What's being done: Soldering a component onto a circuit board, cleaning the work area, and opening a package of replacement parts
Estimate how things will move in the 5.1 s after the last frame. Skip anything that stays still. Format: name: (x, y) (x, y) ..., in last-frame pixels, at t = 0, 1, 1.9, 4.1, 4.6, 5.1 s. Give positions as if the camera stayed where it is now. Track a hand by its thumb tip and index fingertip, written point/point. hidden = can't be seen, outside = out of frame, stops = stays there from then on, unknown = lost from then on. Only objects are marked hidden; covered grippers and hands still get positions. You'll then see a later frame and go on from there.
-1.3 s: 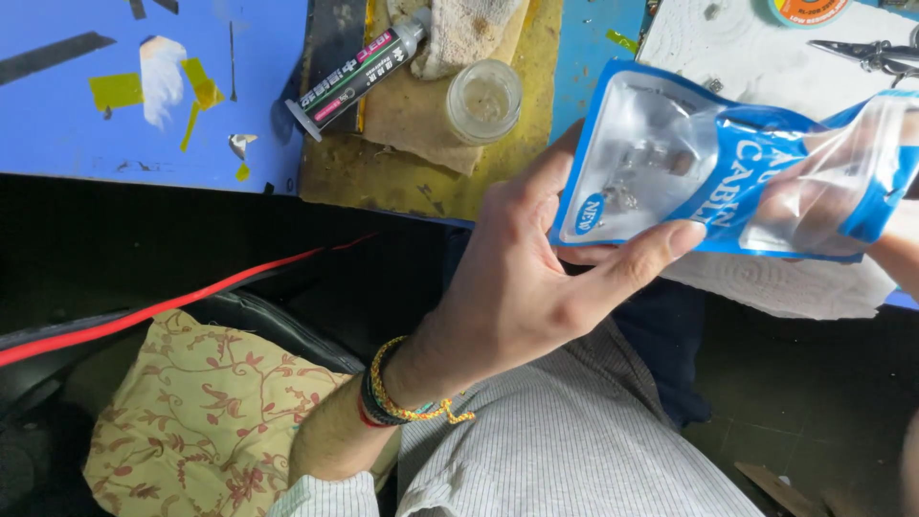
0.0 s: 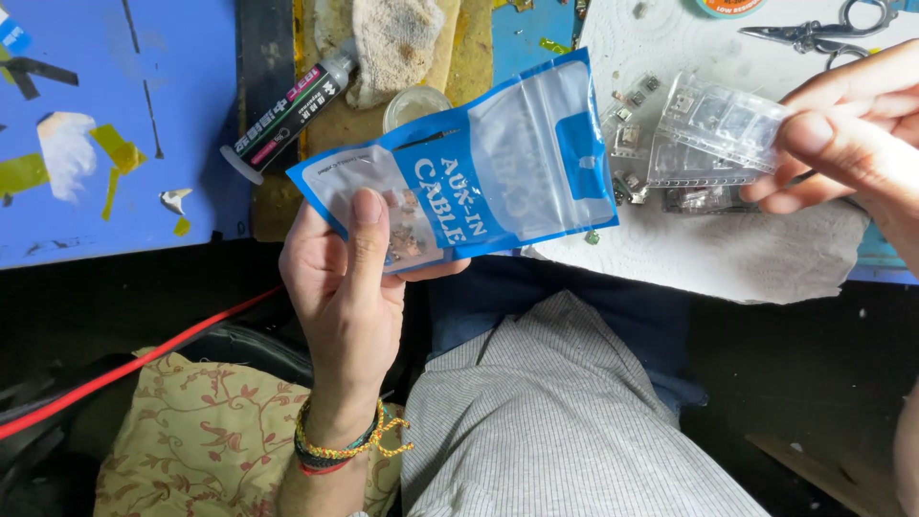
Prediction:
blue and clear AUX-IN cable pouch: (459, 180) (488, 177) (472, 156) stops
bunch of clear connector strips: (715, 134) (714, 133) (703, 121) (732, 109) stops
small clear plastic connector packet: hidden hidden hidden (617, 178) (617, 178) (626, 149)
left hand: (374, 198)/(382, 178) (508, 253)/(325, 124) (516, 201)/(378, 80) (570, 177)/(570, 172) (583, 195)/(557, 206) (606, 195)/(609, 167)
right hand: (778, 124)/(751, 137) (772, 129)/(742, 140) (767, 105)/(766, 104) unknown

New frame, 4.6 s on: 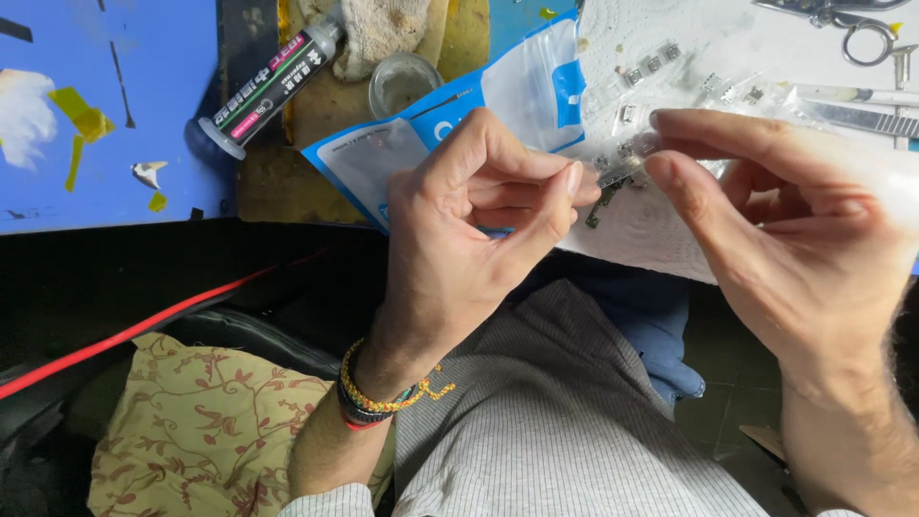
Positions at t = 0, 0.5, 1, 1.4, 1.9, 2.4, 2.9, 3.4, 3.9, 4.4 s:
small clear plastic connector packet: (636, 146) (625, 132) (625, 130) (634, 145) (636, 145) (633, 135) (635, 134) (638, 144) (646, 162) (619, 154)
left hand: (575, 181)/(548, 191) (600, 181)/(604, 151) (600, 179)/(600, 160) (602, 177)/(609, 159) (596, 177)/(613, 150) (601, 169)/(610, 154) (599, 165)/(613, 146) (592, 168)/(614, 158) (602, 177)/(626, 155) (605, 175)/(592, 179)
right hand: (659, 154)/(673, 122) (656, 111)/(665, 119) (658, 108)/(677, 113) (665, 103)/(705, 103) (646, 134)/(700, 117) (660, 113)/(689, 112) (652, 132)/(691, 119) (655, 143)/(697, 130) (670, 149)/(700, 142) (649, 137)/(678, 155)

